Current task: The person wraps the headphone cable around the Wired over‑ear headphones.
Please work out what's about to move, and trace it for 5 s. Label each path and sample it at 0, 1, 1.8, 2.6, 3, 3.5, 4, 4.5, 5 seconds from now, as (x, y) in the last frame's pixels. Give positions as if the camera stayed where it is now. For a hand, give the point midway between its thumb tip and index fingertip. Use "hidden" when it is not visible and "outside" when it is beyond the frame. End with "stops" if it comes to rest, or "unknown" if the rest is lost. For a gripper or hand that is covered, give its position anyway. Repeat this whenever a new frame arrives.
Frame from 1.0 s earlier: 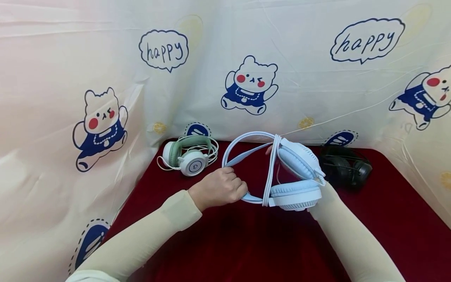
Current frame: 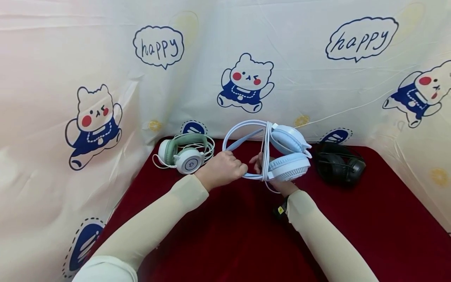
light blue wired headphones: (272, 151) (260, 136) (255, 139) (263, 156) (265, 162) (273, 170) (276, 173) (279, 176) (277, 171)
left hand: (234, 168) (232, 158) (232, 166) (239, 180) (239, 183) (245, 191) (250, 194) (249, 195) (244, 176)
right hand: (250, 163) (241, 170) (247, 178) (261, 178) (268, 176) (272, 163) (272, 157) (272, 161) (278, 153)

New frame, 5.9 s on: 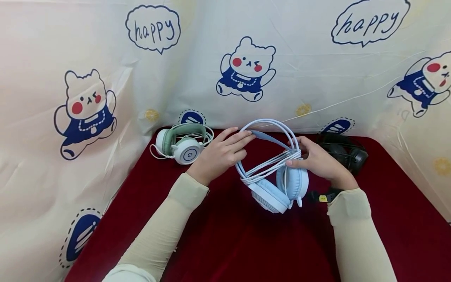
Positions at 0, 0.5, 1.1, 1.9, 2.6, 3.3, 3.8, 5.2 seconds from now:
light blue wired headphones: (275, 168) (271, 162) (277, 139) (270, 146) (266, 147) (266, 153) (265, 156) (263, 157)
left hand: (235, 153) (237, 140) (231, 132) (239, 141) (238, 138) (240, 144) (239, 146) (203, 142)
right hand: (283, 152) (283, 147) (291, 134) (283, 140) (276, 141) (275, 148) (273, 151) (279, 153)

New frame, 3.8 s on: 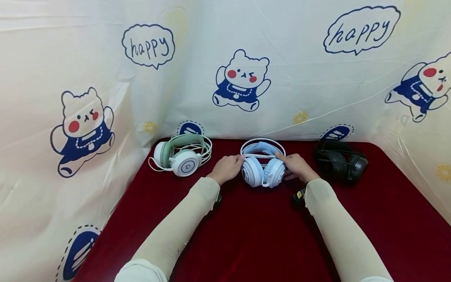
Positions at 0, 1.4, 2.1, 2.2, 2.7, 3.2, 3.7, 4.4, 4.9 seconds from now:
white and green wired headphones: (181, 154) (181, 154) (181, 154) (181, 154) (182, 155) (183, 156) (181, 154) (189, 144) (205, 140)
left hand: (236, 156) (200, 153) (166, 137) (164, 134) (159, 137) (163, 146) (161, 147) (166, 135) (180, 131)
right hand: (271, 160) (277, 161) (277, 162) (277, 162) (277, 163) (277, 163) (277, 163) (280, 161) (285, 147)

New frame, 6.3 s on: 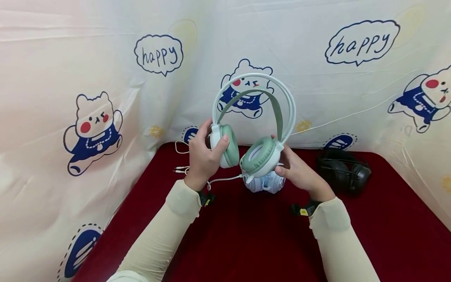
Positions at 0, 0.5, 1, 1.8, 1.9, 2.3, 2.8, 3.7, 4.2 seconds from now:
white and green wired headphones: (252, 133) (249, 137) (257, 133) (270, 145) (270, 150) (271, 156) (266, 159) (273, 162) (263, 151)
left hand: (214, 127) (214, 134) (218, 135) (233, 153) (238, 160) (243, 170) (236, 169) (236, 178) (232, 176)
right hand: (266, 149) (257, 150) (279, 135) (294, 133) (294, 134) (293, 137) (282, 144) (287, 147) (293, 133)

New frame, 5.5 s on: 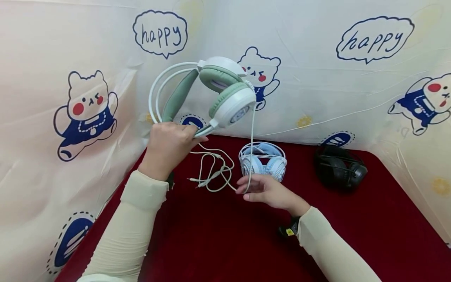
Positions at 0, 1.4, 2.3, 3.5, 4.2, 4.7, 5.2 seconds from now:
white and green wired headphones: (208, 96) (220, 144) (251, 186) (272, 203) (264, 191) (264, 166) (266, 148)
left hand: (190, 140) (187, 173) (205, 199) (221, 211) (214, 204) (220, 188) (227, 174)
right hand: (235, 191) (301, 197) (288, 149) (261, 129) (279, 118) (273, 118) unknown

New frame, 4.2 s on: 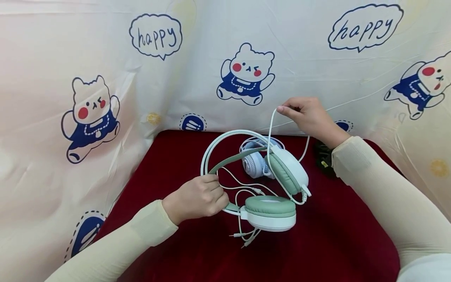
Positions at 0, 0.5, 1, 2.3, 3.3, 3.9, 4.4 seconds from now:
white and green wired headphones: (261, 182) (261, 158) (261, 141) (257, 115) (250, 114) (244, 116) (236, 114)
left hand: (214, 195) (219, 180) (225, 166) (232, 141) (225, 141) (221, 142) (216, 140)

